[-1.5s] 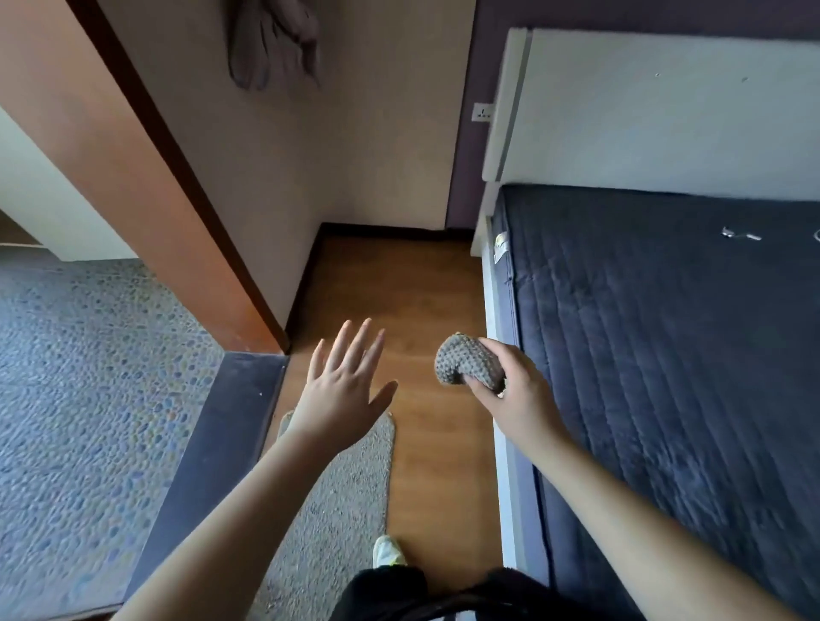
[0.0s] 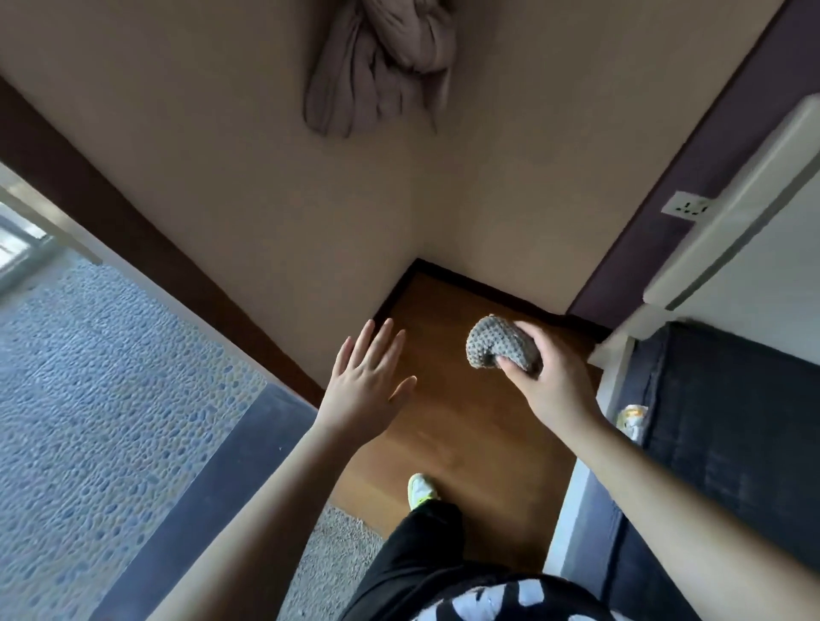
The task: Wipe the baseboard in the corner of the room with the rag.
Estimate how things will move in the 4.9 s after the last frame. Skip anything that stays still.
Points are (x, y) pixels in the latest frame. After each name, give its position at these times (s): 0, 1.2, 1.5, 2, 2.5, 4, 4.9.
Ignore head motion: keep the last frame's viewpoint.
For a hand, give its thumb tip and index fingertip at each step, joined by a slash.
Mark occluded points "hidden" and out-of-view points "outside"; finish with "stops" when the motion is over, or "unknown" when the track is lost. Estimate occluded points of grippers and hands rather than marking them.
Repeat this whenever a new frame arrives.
gray rag: (500, 343) (468, 224) (459, 274) (441, 308) (428, 307) (418, 274) (386, 319)
left hand: (413, 373)/(399, 326) (445, 279)/(416, 260) (436, 323)/(408, 303) (434, 355)/(412, 342) (421, 355)/(402, 340) (428, 363)/(397, 352) (428, 363)/(395, 348)
right hand: (502, 359)/(514, 326) (471, 231)/(469, 217) (460, 280)/(463, 269) (442, 312)/(441, 300) (429, 310)/(429, 299) (418, 276)/(421, 273) (389, 325)/(390, 317)

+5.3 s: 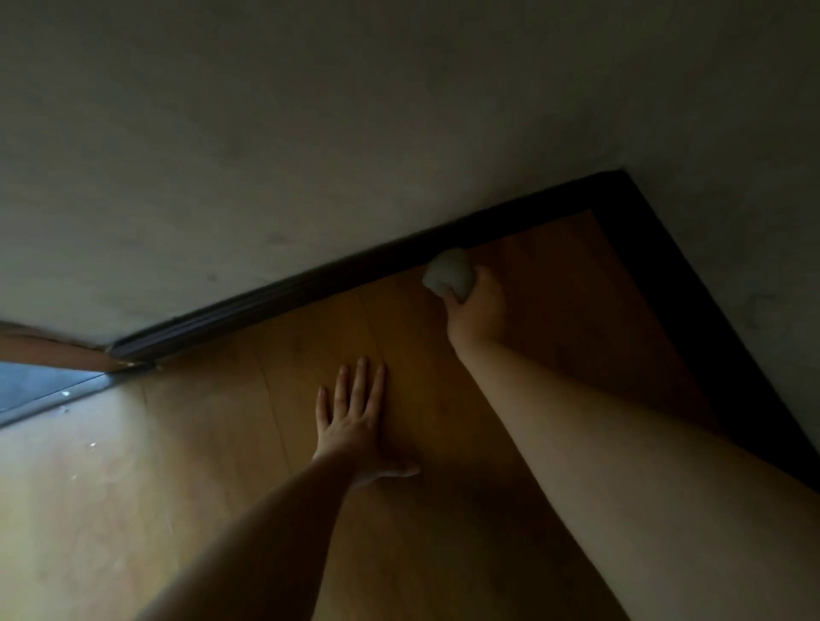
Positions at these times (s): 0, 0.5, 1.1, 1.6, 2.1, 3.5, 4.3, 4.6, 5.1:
gray rag: (450, 273) (555, 219) (507, 237) (438, 277) (443, 269) (375, 278) (200, 340) (138, 360) (216, 360)
left hand: (420, 470)/(376, 362) (417, 466)/(375, 362) (418, 467)/(377, 363) (414, 466)/(376, 362) (366, 461)/(301, 375) (289, 493)/(205, 418) (251, 484)/(183, 428) (242, 482)/(193, 433) (236, 464)/(181, 422)
right hand: (442, 286)/(465, 273) (559, 229)/(563, 217) (504, 250)/(510, 243) (425, 290)/(441, 278) (439, 284)/(465, 257) (363, 296)/(394, 268) (192, 362)/(225, 328) (131, 382)/(163, 348) (217, 367)/(216, 335)

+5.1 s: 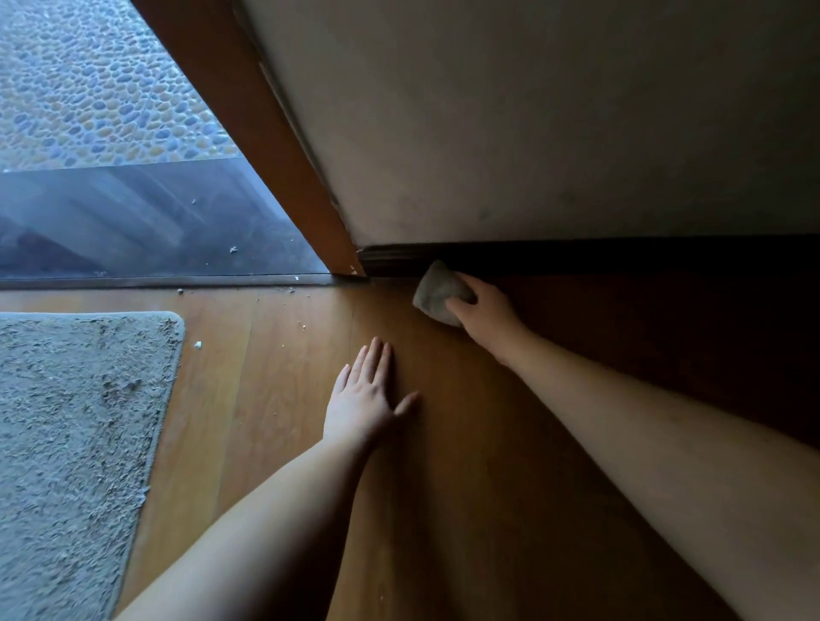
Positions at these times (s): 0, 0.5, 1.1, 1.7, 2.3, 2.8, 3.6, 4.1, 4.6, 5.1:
gray rag: (441, 293) (799, 276) outside (723, 275) outside (670, 271) (673, 262) (594, 265) (513, 263) (595, 271)
left hand: (419, 391)/(385, 336) (579, 434)/(574, 339) (582, 438)/(591, 338) (584, 440)/(592, 338) (582, 440)/(596, 338) (582, 440)/(594, 338) (580, 442)/(593, 342) (463, 402)/(427, 325) (451, 403)/(425, 328) (423, 416)/(385, 335)
right hand: (444, 298)/(446, 273) (798, 285)/outside outside (728, 288)/(747, 262) outside (671, 279)/(685, 255) (661, 270)/(684, 253) (587, 271)/(600, 257) (500, 274)/(525, 255) (596, 278)/(618, 260)

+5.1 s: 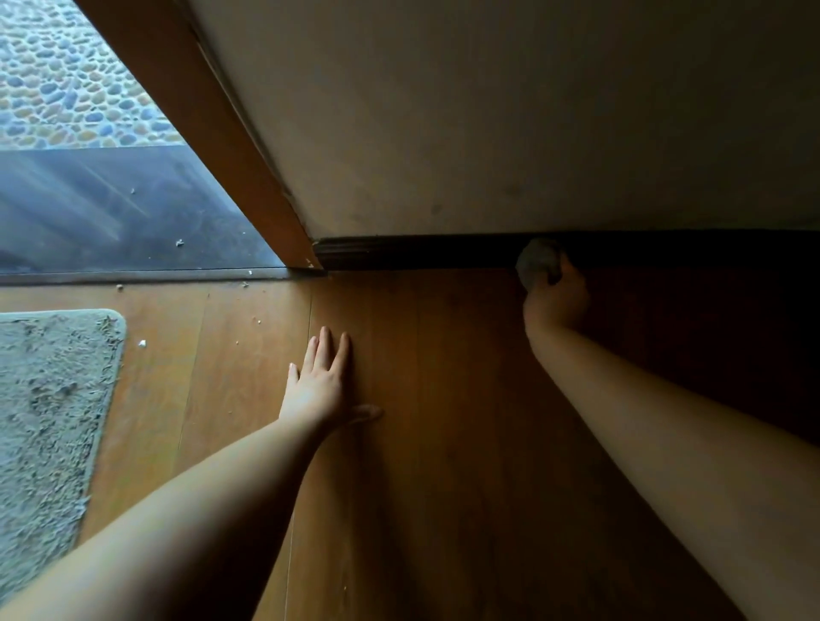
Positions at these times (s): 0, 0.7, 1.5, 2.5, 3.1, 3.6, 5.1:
gray rag: (538, 262) (352, 266) (301, 265) (692, 254) outside (814, 243) (561, 243)
left hand: (380, 407)/(341, 329) (371, 409)/(342, 328) (361, 410)/(316, 339) (512, 425)/(522, 331) (515, 426)/(533, 328) (519, 425)/(538, 326) (470, 401)/(448, 306)
right hand: (539, 269)/(558, 252) (360, 277)/(374, 251) (308, 272)/(320, 252) (711, 250)/(717, 244) outside outside (543, 259)/(563, 236)

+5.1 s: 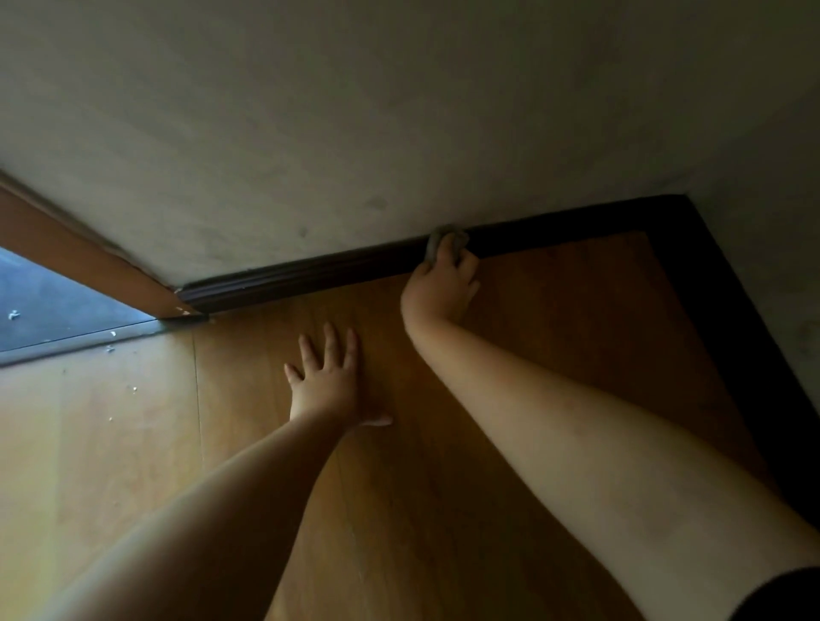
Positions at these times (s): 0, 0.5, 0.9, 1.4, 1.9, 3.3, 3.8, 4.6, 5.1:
gray rag: (446, 243) (444, 250) (374, 251) (198, 290) (244, 319) (670, 308) (655, 249) (643, 261) (649, 241)
left hand: (390, 419)/(349, 325) (327, 410)/(262, 350) (303, 426)/(238, 370) (273, 423)/(239, 383) (288, 437)/(233, 379) (542, 344)/(556, 306) (542, 350)/(557, 308) (534, 352)/(552, 309) (534, 350)/(551, 308)
right hand: (431, 263)/(446, 235) (443, 262)/(456, 235) (365, 266)/(380, 247) (192, 316)/(203, 284) (248, 315)/(244, 295) (659, 315)/(684, 308) (646, 258)/(680, 238) (630, 271)/(665, 262) (645, 245)/(662, 254)

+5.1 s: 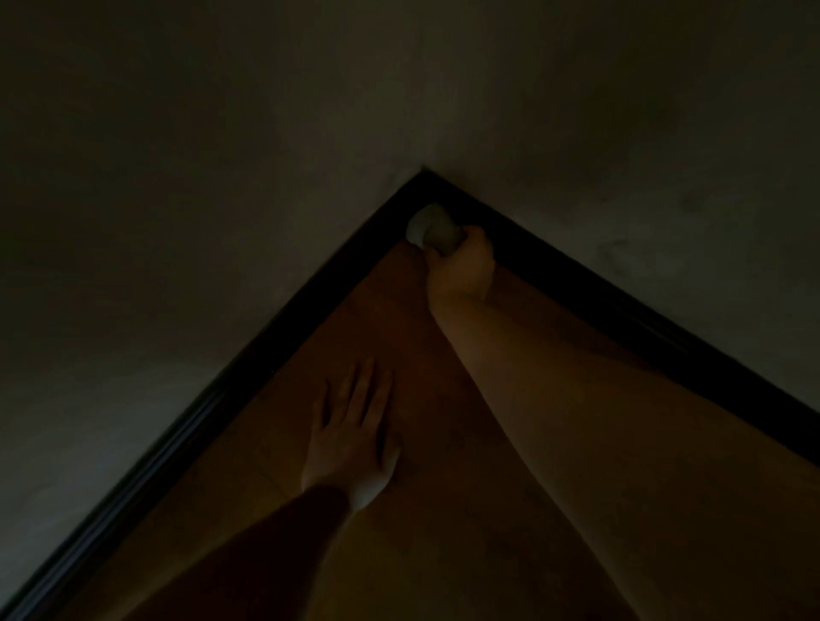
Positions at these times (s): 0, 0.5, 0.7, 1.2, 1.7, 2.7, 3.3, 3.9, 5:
gray rag: (433, 229) (565, 315) (562, 324) (582, 325) (714, 416) (623, 355) (802, 475) (739, 431) outside
left hand: (396, 424)/(384, 368) (398, 416)/(385, 366) (400, 417)/(386, 364) (411, 432)/(391, 370) (511, 531)/(483, 417) (502, 545)/(482, 416) (531, 547)/(534, 440) (584, 551)/(563, 452) (637, 609)/(651, 505)
right hand: (431, 239)/(456, 230) (557, 329)/(585, 323) (549, 336)/(584, 323) (574, 335)/(610, 321) (699, 423)/(738, 424) (619, 364)/(644, 353) (797, 483)/outside (737, 438)/(767, 429) outside

